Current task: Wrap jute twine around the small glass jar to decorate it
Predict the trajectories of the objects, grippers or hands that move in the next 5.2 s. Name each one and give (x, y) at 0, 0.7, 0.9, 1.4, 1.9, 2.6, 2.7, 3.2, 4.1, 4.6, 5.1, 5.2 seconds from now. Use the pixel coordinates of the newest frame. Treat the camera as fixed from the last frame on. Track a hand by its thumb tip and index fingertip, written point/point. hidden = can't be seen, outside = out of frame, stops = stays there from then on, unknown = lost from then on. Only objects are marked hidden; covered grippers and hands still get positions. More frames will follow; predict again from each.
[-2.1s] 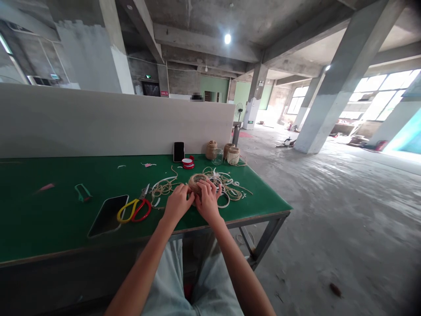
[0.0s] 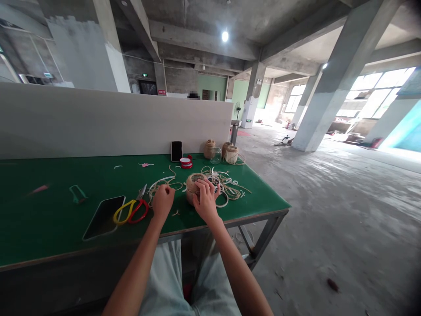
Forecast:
left hand: (171, 188)/(172, 192) (170, 196)/(167, 199) (181, 196)/(180, 193) (190, 191)/(188, 193) (188, 190)/(188, 193) (188, 188)/(187, 191) (188, 188)/(186, 189) (190, 189)/(197, 182) (198, 183)/(198, 177) (198, 180)/(200, 179) (166, 189)/(165, 191) (165, 189)/(164, 192)
right hand: (196, 194)/(195, 184) (196, 194)/(195, 184) (196, 194)/(195, 184) (195, 193)/(195, 184) (196, 194)/(196, 184) (196, 194)/(195, 185) (196, 194)/(195, 185) (202, 192)/(203, 177) (199, 197)/(205, 180) stops

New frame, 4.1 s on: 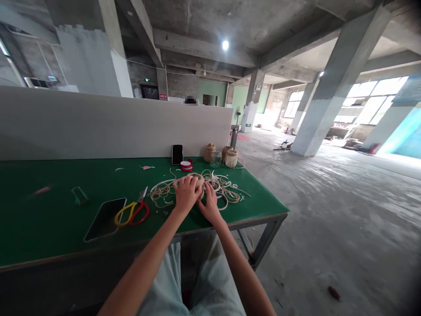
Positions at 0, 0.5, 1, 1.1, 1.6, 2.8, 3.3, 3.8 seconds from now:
jute twine strand: (162, 190) (162, 190) (166, 187) (166, 187) (156, 170) (112, 154) (138, 167) hidden
left hand: (199, 185)/(199, 180) (199, 183)/(200, 181) (167, 191)/(166, 194) (166, 191)/(164, 194) (157, 160)/(159, 162) unknown
right hand: (199, 200)/(206, 183) (199, 200)/(207, 183) (201, 201)/(207, 185) (201, 201)/(207, 186) (187, 190)/(190, 175) (193, 145)/(191, 147) (201, 145)/(198, 148) (201, 166)/(201, 166)

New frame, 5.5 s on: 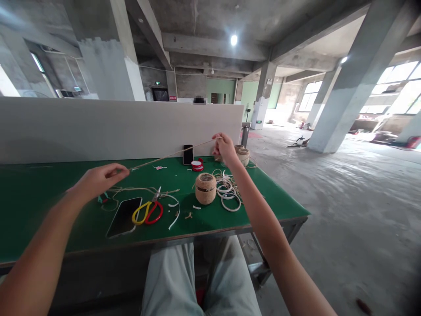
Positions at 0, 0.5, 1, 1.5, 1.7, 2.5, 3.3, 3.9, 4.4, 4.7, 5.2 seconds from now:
jute twine strand: (172, 154) (175, 156) (189, 183) (169, 200) (179, 180) (164, 196) stops
left hand: (126, 173)/(124, 172) (116, 162)/(107, 168) (163, 176)/(162, 170) (193, 170)/(195, 170) (174, 180)/(174, 184) (194, 185)/(195, 186) (195, 188)/(196, 187) (196, 186)/(195, 188) (193, 193)/(199, 190) (194, 194)/(200, 190) (196, 197)/(201, 190)
right hand: (217, 136)/(213, 138) (230, 150)/(228, 152) (217, 154)/(213, 153) (199, 165)/(194, 159) (205, 174)/(199, 167) (206, 194)/(206, 175) stops

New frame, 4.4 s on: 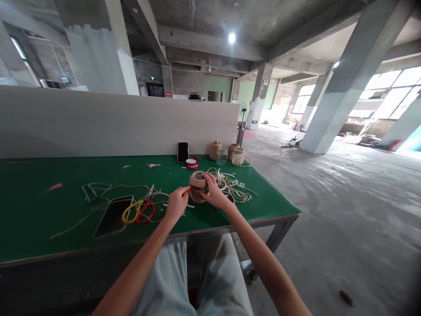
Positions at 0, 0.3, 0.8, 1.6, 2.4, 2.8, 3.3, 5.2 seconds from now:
jute twine strand: (159, 194) (159, 194) (159, 194) (158, 194) (164, 200) (164, 198) (172, 175) (170, 196)
left hand: (188, 191)/(193, 188) (188, 193)/(194, 189) (190, 196)/(195, 188) (184, 203)/(182, 199) (162, 191)/(164, 188) (164, 195)/(159, 200) (169, 181)/(171, 174) (93, 194)/(85, 195)
right hand: (202, 194)/(202, 175) (202, 194)/(204, 171) (202, 193)/(202, 173) (204, 193)/(207, 172) (214, 190)/(210, 177) (213, 194)/(209, 184) (163, 214)/(164, 200) (232, 184)/(230, 184)

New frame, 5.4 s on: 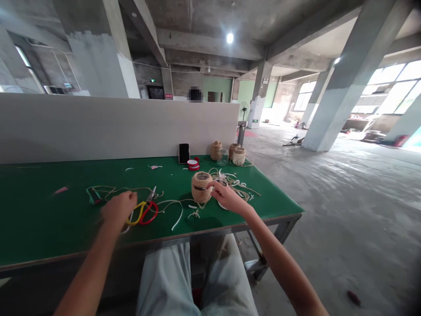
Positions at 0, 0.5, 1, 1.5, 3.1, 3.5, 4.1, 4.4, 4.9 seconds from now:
red and yellow scissors: (143, 211) (143, 211) (143, 211) (143, 211) (150, 210) (151, 223) stops
jute twine strand: (172, 201) (195, 198) (194, 204) (198, 204) (182, 213) stops
left hand: (138, 194)/(133, 197) (201, 199)/(202, 199) (190, 200)/(190, 206) (196, 203)/(197, 205) (151, 218)/(150, 208) (151, 225)/(150, 222) (153, 231)/(152, 224) (152, 230)/(151, 222) (154, 229)/(150, 226)
right hand: (213, 192)/(207, 188) (201, 200)/(196, 189) (207, 197)/(203, 197) (201, 204)/(201, 209) (192, 200)/(188, 208) stops

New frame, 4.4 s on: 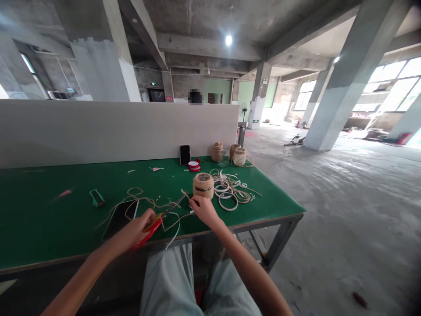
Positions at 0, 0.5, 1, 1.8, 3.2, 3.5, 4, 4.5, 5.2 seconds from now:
red and yellow scissors: (155, 224) (156, 225) (151, 224) (155, 210) (149, 212) stops
jute twine strand: (184, 214) (184, 215) (184, 216) (184, 208) (191, 200) (198, 194) (206, 188) (206, 184) (202, 183)
left hand: (154, 232)/(153, 224) (156, 230)/(152, 228) (157, 224)/(152, 223) (158, 201)/(158, 203) (192, 200)/(196, 197) (191, 195)/(193, 191) (207, 190)/(207, 191) (207, 189)/(206, 191) (200, 190)/(200, 184)
right hand: (191, 201)/(189, 206) (191, 201)/(189, 207) (191, 200)/(189, 206) (195, 197)/(191, 202) (193, 205)/(187, 210) (212, 202)/(207, 201) (216, 188)/(210, 176) (214, 189)/(206, 177) (212, 187)/(206, 178)

